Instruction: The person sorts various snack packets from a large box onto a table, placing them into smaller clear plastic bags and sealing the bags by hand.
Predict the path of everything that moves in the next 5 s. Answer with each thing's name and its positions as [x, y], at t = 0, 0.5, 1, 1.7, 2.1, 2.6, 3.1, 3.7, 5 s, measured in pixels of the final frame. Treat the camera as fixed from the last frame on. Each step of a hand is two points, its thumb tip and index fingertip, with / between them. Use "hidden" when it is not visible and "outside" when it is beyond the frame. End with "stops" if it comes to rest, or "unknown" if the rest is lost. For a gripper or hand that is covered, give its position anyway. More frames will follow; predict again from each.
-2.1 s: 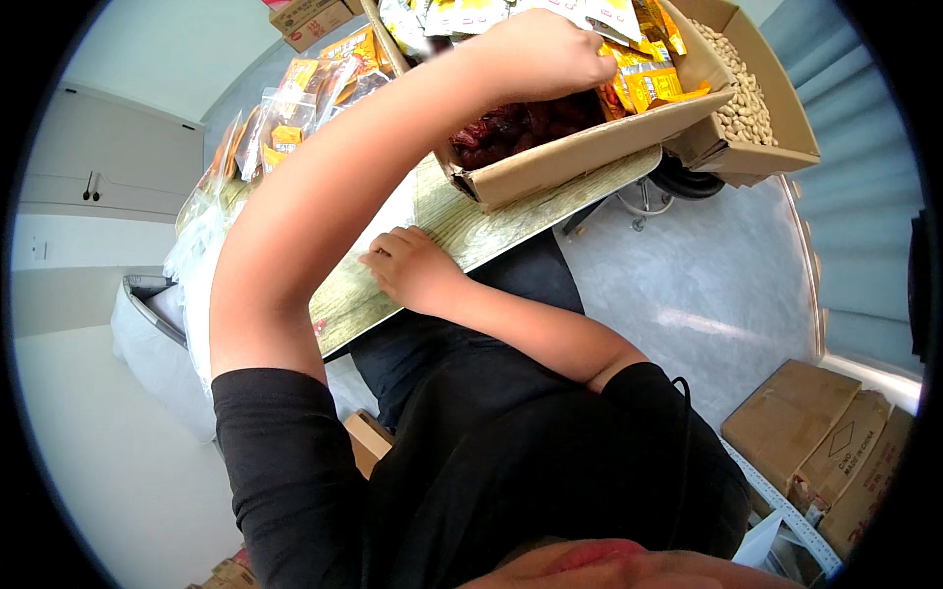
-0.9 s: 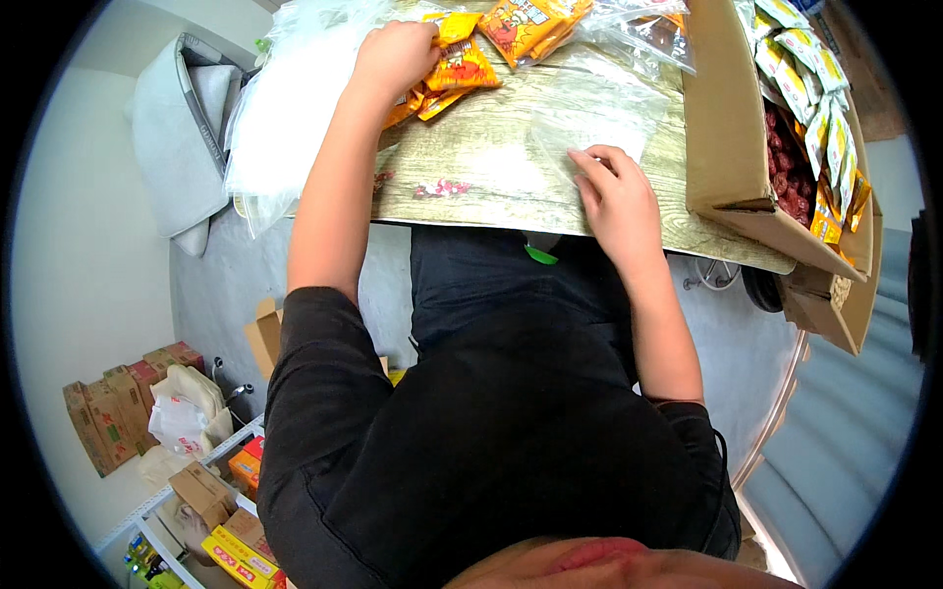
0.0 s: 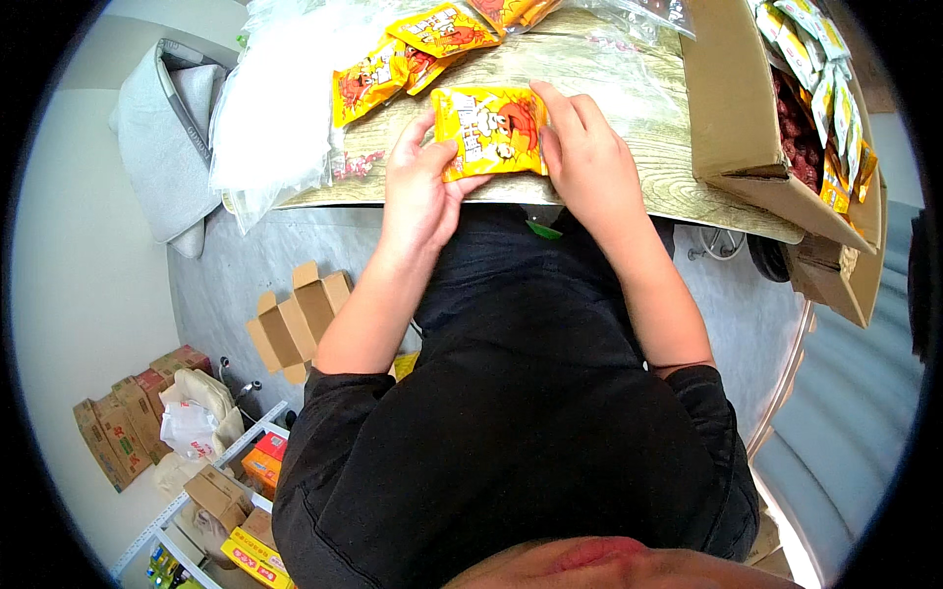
yellow snack packet: [489, 133] [529, 132] [581, 97] [620, 85] [620, 85] [620, 85] [620, 85] [620, 85] hidden
yellow snack packet: [442, 29] [442, 29] [442, 29] [442, 29] [437, 28] [478, 134] [506, 138] [582, 108] [639, 97]
yellow snack packet: [424, 68] [424, 68] [424, 68] [424, 68] [424, 68] [424, 68] [424, 68] [424, 68] [505, 68]
clear zip bag: [611, 81] [596, 93] [597, 96] [598, 89] [606, 88] [603, 95] stops
left hand: [457, 140]/[450, 110] [506, 149]/[534, 139] [551, 108]/[573, 115] [403, 5]/outside [408, 17]/outside [462, 126]/[461, 104] [487, 146]/[491, 121] [510, 120]/[546, 114] [472, 76]/[476, 64]
right hand: [547, 133]/[539, 95] [540, 153]/[551, 150] [549, 152]/[561, 144] [541, 145]/[553, 141] [546, 136]/[551, 119] [544, 134]/[549, 122] [544, 151]/[545, 130] [540, 162]/[533, 136] [553, 159]/[539, 119]

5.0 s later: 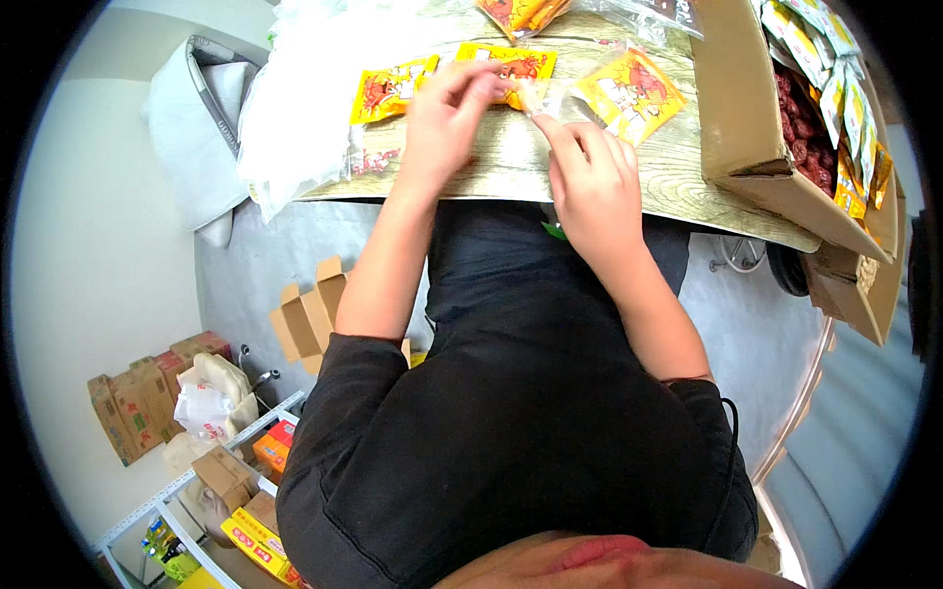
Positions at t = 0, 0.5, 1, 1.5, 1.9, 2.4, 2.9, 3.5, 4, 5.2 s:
yellow snack packet: [508, 71] [510, 81] [504, 161] [566, 133] [603, 107] [613, 103] [627, 91] stops
yellow snack packet: [390, 91] [390, 91] [390, 91] [390, 91] [390, 91] [390, 91] [390, 91] [417, 85] [417, 93] [449, 172]
left hand: [479, 79]/[484, 68] [475, 78]/[455, 74] [464, 151]/[477, 126] [542, 159]/[560, 132] [548, 156]/[570, 134] [576, 126]/[593, 112] [583, 116]/[613, 117] [434, 94]/[394, 70] [445, 121]/[442, 112] [400, 155]/[424, 130]
right hand: [556, 158]/[539, 118] [561, 155]/[556, 114] [570, 142]/[573, 128] [564, 161]/[560, 136] [559, 170]/[552, 151] [570, 162]/[568, 152] [566, 161]/[561, 146] [564, 158]/[556, 139] [560, 157]/[557, 138] [564, 160]/[570, 151]

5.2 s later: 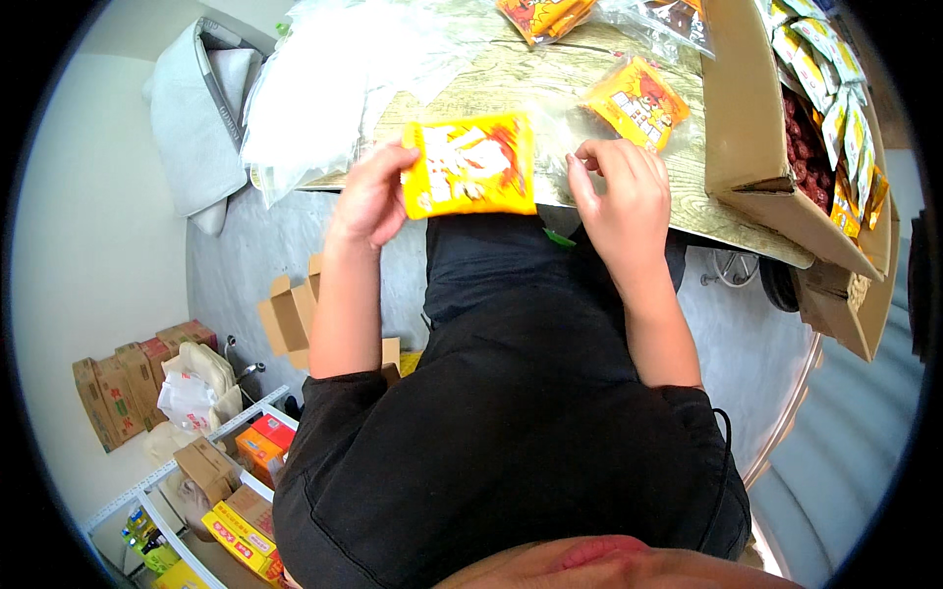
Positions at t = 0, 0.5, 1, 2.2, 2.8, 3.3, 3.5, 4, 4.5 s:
yellow snack packet: [469, 166] [549, 174] [573, 147] [641, 103] [638, 78] [611, 108] [606, 106] [607, 107] [612, 115]
clear zip bag: [611, 115] [624, 112] [617, 115] [622, 112] [628, 69] [608, 104] [603, 103] [611, 106] [614, 113]
left hand: [416, 147]/[440, 125] [530, 171]/[546, 150] [545, 153]/[569, 131] [586, 145]/[607, 134] [552, 23]/[558, 6] [518, 62]/[498, 3] [513, 60]/outside [539, 64]/outside [568, 77]/outside
right hand: [578, 165]/[585, 156] [576, 157]/[589, 143] [572, 169]/[582, 157] [580, 182]/[595, 161] [703, 129]/[713, 121] [704, 96]/[733, 78] [689, 99]/[726, 64] [687, 99]/[729, 55] [677, 106]/[712, 47]

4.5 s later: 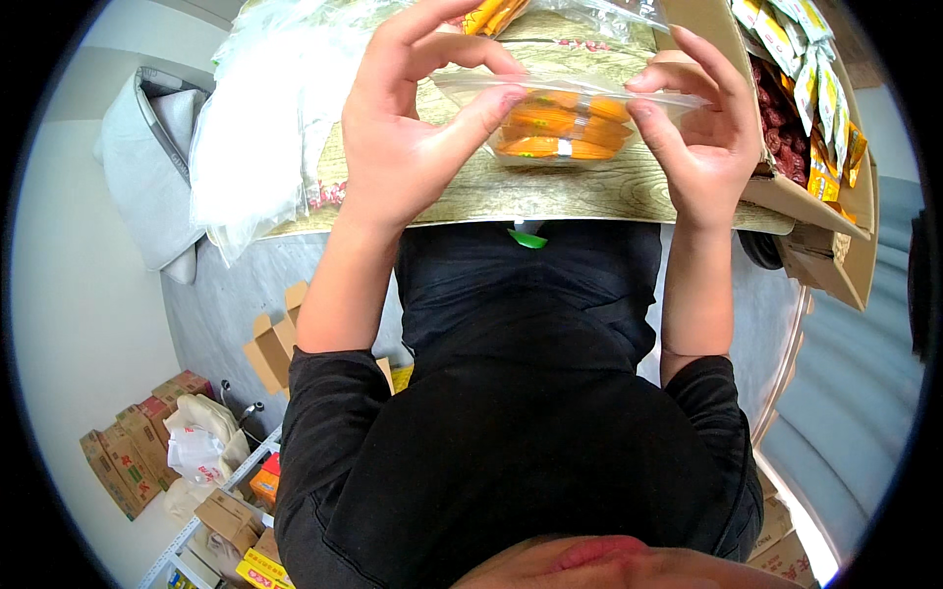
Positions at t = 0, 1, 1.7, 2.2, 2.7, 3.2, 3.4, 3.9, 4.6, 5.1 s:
yellow snack packet: [561, 127] [582, 140] [584, 155] [562, 139] [557, 124] [370, 42] [424, 38] [416, 7] stops
clear zip bag: [564, 118] [584, 130] [588, 144] [564, 132] [559, 117] [370, 54] [411, 42] outside stops
clear zip bag: hidden hidden hidden hidden hidden hidden hidden hidden [416, 189] [508, 138]
left hand: [507, 90]/outside [531, 99]/[628, 28] [575, 120]/[659, 48] [518, 105]/[567, 21] [471, 83]/outside outside outside [373, 95]/[369, 94] [313, 195]/[323, 189] [466, 74]/[452, 33]
right hand: [634, 100]/[669, 30] [606, 114]/[632, 57] [618, 122]/[655, 83] [617, 114]/[664, 92] [643, 83]/[685, 64] [522, 442]/[478, 467] [537, 464]/[495, 477] [373, 224]/[343, 206] [493, 122]/[498, 79] [570, 229]/[568, 210]

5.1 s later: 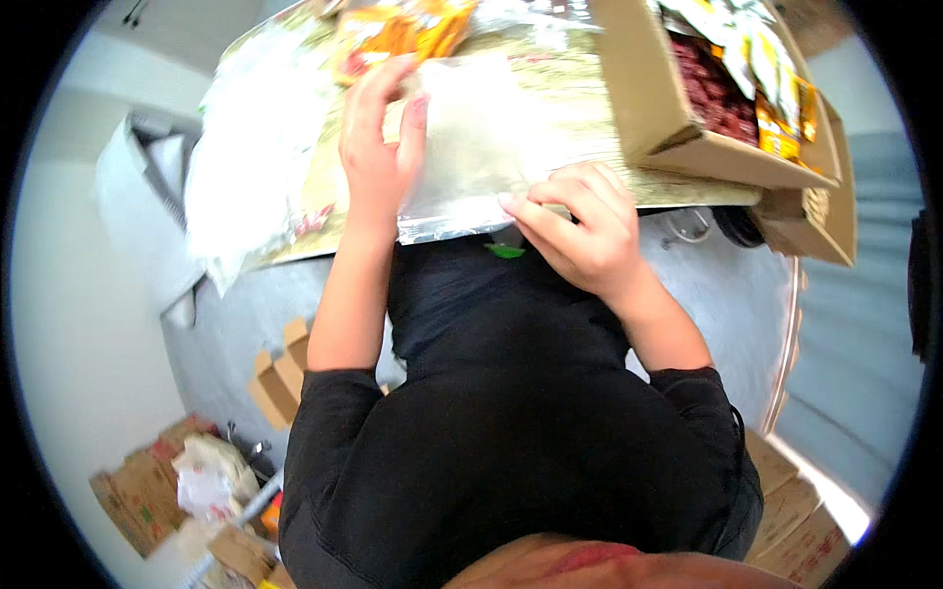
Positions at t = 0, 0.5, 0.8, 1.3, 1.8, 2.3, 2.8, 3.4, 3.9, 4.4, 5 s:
clear zip bag: [460, 147] [483, 133] [501, 105] [547, 97] [518, 97] [507, 93] [486, 123] [489, 124] [525, 136] [533, 114] [536, 101]
bunch of white and yellow sachets: [737, 37] [737, 37] [737, 37] [737, 37] [726, 7] [725, 26] outside stops
left hand: [421, 98]/[405, 64] [449, 182]/[419, 139] [464, 168]/[434, 123] [589, 68]/[641, 58] [749, 55]/[762, 73] [710, 37]/[704, 37] [747, 78]/[757, 75] [745, 114]/[782, 150] [761, 114]/[779, 134] [804, 12]/[814, 12] [349, 111]/[299, 65]
right hand: [524, 221]/[518, 203] [497, 200]/[491, 178] [495, 206]/[477, 174] [494, 175]/[481, 137] [492, 180]/[477, 151] [489, 183]/[475, 160] [486, 175]/[469, 159] [489, 179]/[472, 162] [492, 175]/[478, 160] [500, 178]/[484, 160] [523, 163]/[507, 142]

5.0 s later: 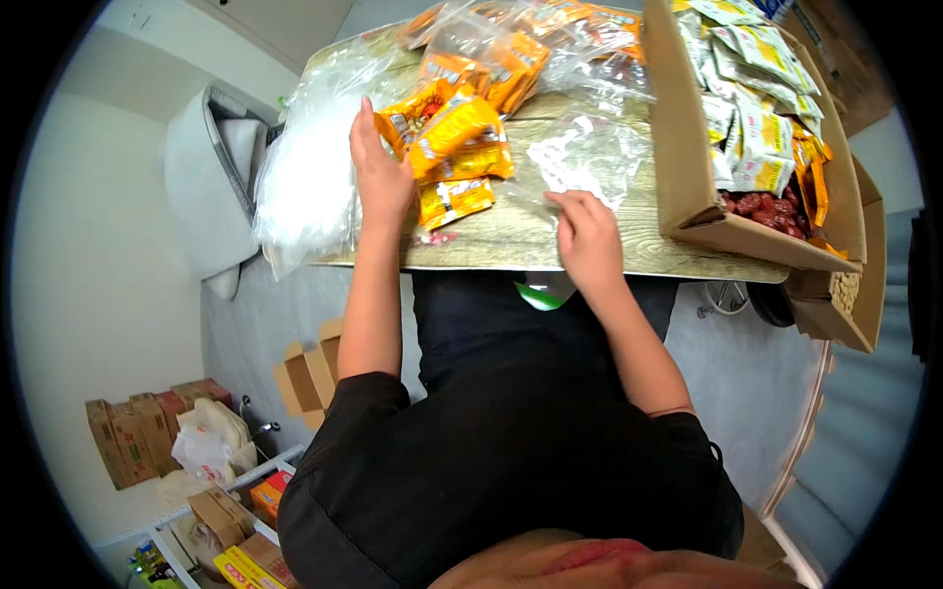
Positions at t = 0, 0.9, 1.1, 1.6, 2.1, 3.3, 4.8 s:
clear zip bag: [582, 162] [582, 159] [579, 155] [580, 166] [556, 181] [572, 186] [576, 181]
yellow snack packet: [454, 130] [428, 156] [468, 189] [483, 255] [491, 224] [588, 180] [587, 179]
yellow snack packet: [411, 115] [415, 133] stops
yellow snack packet: [488, 156] [467, 178] stops
yellow snack packet: hidden [436, 201] [436, 201] [436, 201] [436, 201] [436, 201] [457, 192]
left hand: [413, 146]/[373, 97] [398, 167]/[394, 143] [432, 178]/[426, 156] [449, 242]/[460, 218] [466, 236]/[473, 214] [551, 229]/[567, 225] [452, 187]/[433, 185]
right hand: [563, 219]/[551, 197] [561, 216]/[566, 189] [543, 218]/[554, 190] [548, 219]/[550, 201] [525, 239]/[529, 231] [558, 234]/[556, 214] [560, 223]/[557, 201]

